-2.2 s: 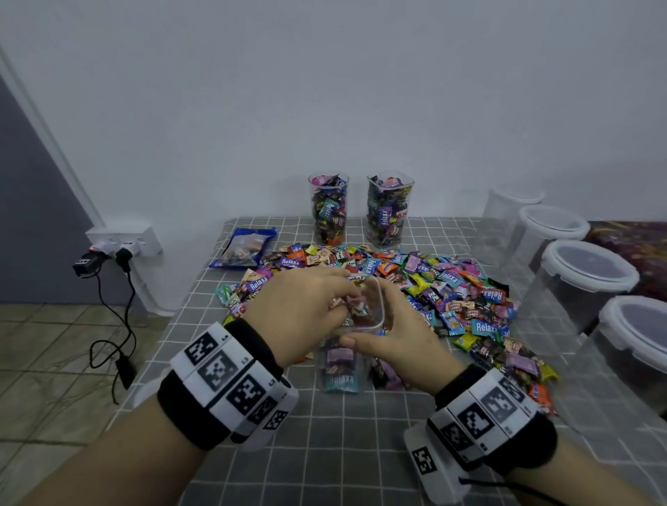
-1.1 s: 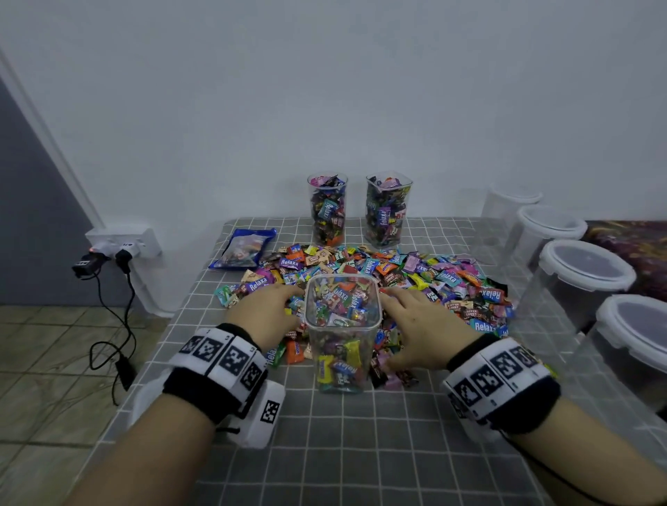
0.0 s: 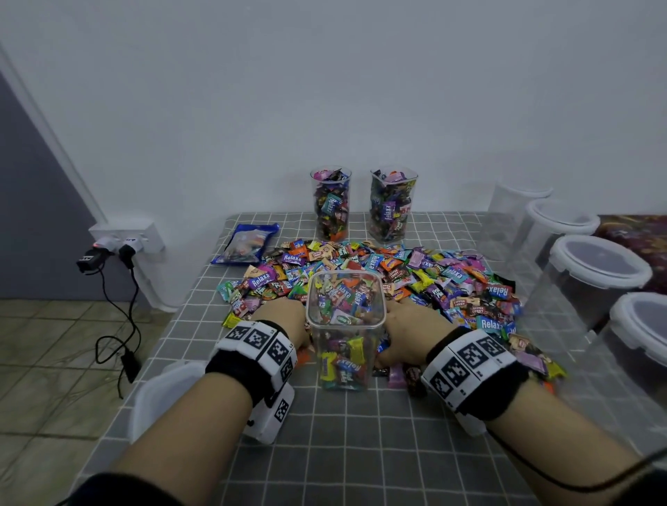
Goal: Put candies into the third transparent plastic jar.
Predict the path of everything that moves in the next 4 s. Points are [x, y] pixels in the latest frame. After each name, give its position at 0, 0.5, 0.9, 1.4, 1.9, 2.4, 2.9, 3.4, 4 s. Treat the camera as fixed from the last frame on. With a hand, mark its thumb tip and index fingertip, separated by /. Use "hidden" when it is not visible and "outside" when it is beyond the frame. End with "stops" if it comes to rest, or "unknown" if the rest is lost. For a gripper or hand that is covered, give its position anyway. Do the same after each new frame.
handful of wrapped candies: hidden hidden hidden [392, 326] [388, 325] [405, 299] [395, 253] [362, 291] hidden
left hand: [309, 326]/[293, 330] [297, 306]/[293, 321] [304, 302]/[297, 310] [309, 300]/[303, 301] [310, 298]/[305, 299] [312, 298]/[308, 300] [313, 297]/[307, 301] [319, 289]/[310, 296] [299, 233]/[297, 233]
right hand: [372, 358]/[361, 316] [378, 338]/[374, 324] [386, 326]/[389, 332] [384, 346]/[373, 297] [395, 322]/[382, 319] [408, 302]/[394, 290] [394, 254]/[376, 244] [369, 282]/[344, 246] [335, 341]/[351, 273]

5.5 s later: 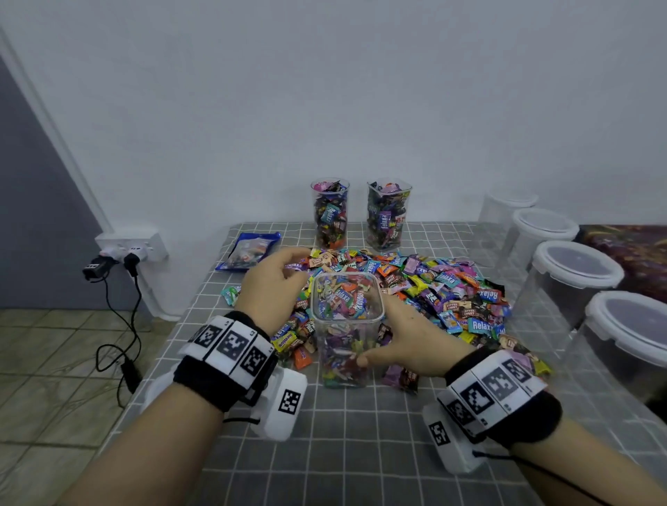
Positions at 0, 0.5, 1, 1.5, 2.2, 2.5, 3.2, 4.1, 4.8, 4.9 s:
handful of wrapped candies: hidden hidden hidden [389, 336] [393, 325] [399, 302] [348, 284] hidden hidden hidden
handful of wrapped candies: hidden hidden hidden hidden hidden [302, 313] [296, 304] [312, 232] [344, 280] hidden
left hand: [304, 270]/[315, 250] [312, 356]/[294, 302] [303, 350]/[305, 330] [294, 327]/[292, 332] [304, 328]/[296, 333] [302, 319]/[293, 322] [294, 311]/[288, 306] [312, 239]/[310, 230] [358, 277]/[360, 268] [356, 267]/[359, 262]
right hand: [354, 358]/[357, 288] [389, 380]/[381, 304] [387, 371]/[381, 333] [395, 340]/[388, 337] [392, 322]/[392, 320] [393, 301]/[393, 293] [343, 296]/[342, 284] [339, 339]/[355, 277] [343, 339]/[353, 282] [344, 340]/[354, 277]

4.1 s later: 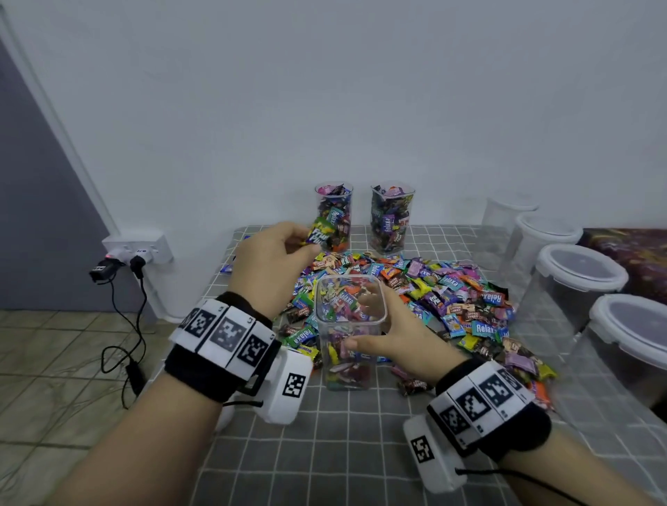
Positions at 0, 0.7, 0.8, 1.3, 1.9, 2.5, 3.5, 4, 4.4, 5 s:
handful of wrapped candies: [316, 235] [348, 282] hidden hidden hidden hidden hidden hidden hidden hidden
handful of wrapped candies: hidden hidden hidden hidden hidden hidden [404, 305] [405, 280] [382, 249] hidden
handful of wrapped candies: hidden hidden hidden hidden hidden hidden hidden hidden [296, 269] [308, 254]
left hand: [316, 241]/[314, 233] [362, 279]/[363, 270] [360, 269]/[363, 264] [308, 276]/[299, 259] [290, 301]/[254, 277] [318, 315]/[300, 293] [301, 297]/[299, 301] [301, 283]/[304, 288] [304, 259]/[307, 260] [320, 246]/[325, 248]
right hand: [343, 341]/[358, 280] [347, 341]/[357, 284] [347, 341]/[357, 279] [395, 320]/[405, 277] [425, 303]/[453, 277] [394, 332]/[396, 286] [413, 304]/[406, 307] [405, 277]/[399, 277] [379, 247]/[368, 240] [349, 283]/[339, 280]

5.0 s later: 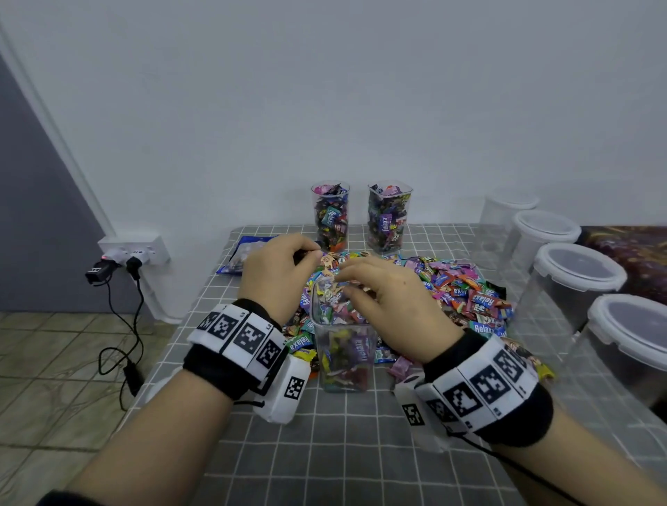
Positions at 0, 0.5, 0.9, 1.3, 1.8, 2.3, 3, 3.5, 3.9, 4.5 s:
handful of wrapped candies: [303, 256] [332, 261] [340, 284] hidden hidden hidden hidden hidden hidden hidden
handful of wrapped candies: hidden hidden hidden hidden hidden hidden [396, 335] [401, 321] [408, 306] [374, 262]
handful of wrapped candies: hidden hidden hidden hidden hidden hidden hidden hidden [293, 311] [296, 260]
left hand: [316, 248]/[320, 249] [346, 257]/[351, 259] [363, 276]/[366, 267] [345, 265]/[353, 253] [283, 302]/[286, 290] [316, 329]/[295, 304] [294, 336]/[298, 327] [289, 322]/[284, 329] [290, 309]/[287, 315] [302, 261]/[307, 254]
right hand: [345, 285]/[335, 282] [335, 333]/[359, 265] [337, 334]/[356, 271] [338, 334]/[360, 269] [391, 373]/[381, 298] [385, 372]/[388, 308] [399, 346]/[400, 335] [408, 322]/[400, 319] [410, 307]/[401, 303] [373, 263]/[355, 255]

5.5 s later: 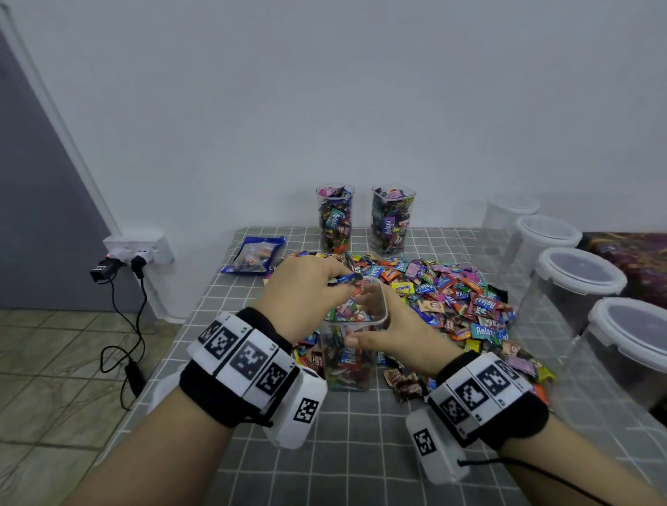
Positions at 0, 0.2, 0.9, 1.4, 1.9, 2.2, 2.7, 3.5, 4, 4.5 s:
left hand: [355, 280]/[356, 279] [355, 288]/[358, 286] [320, 247]/[337, 246] [288, 304]/[269, 298] [310, 375]/[309, 322] [306, 350]/[314, 339] [305, 327]/[309, 333] [308, 313]/[310, 314] [314, 313]/[323, 306] [315, 313]/[322, 308]
right hand: [342, 340]/[354, 286] [340, 341]/[353, 287] [351, 344]/[361, 284] [409, 403]/[391, 328] [415, 383]/[379, 319] [398, 361]/[371, 330] [399, 345]/[388, 336] [394, 343]/[381, 334] [394, 363]/[385, 346] [406, 340]/[402, 347]

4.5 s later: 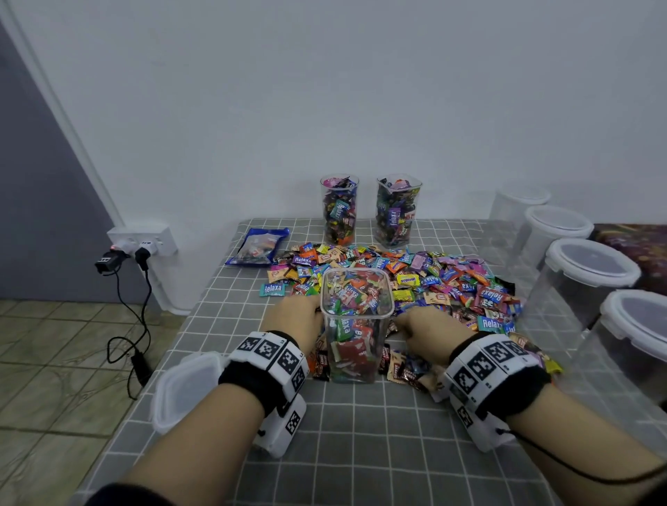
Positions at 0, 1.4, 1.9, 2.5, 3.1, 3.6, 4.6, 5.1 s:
handful of wrapped candies: [396, 330] [358, 281] hidden hidden hidden hidden hidden hidden
handful of wrapped candies: hidden [314, 304] [305, 242] [368, 270] hidden hidden hidden hidden
handful of wrapped candies: hidden hidden hidden hidden hidden hidden [317, 331] [312, 318]
left hand: [320, 305]/[327, 300] [321, 301]/[326, 305] [309, 244]/[319, 221] [370, 273]/[382, 245] [307, 255]/[308, 223] [323, 382]/[313, 317] [305, 336]/[303, 335] [306, 321]/[307, 321]
right hand: [412, 333]/[408, 339] [345, 277]/[346, 272] [346, 326]/[369, 263] [342, 329]/[363, 273] [362, 342]/[367, 273] [405, 393]/[380, 319] [407, 356]/[389, 346] [410, 339]/[391, 333]

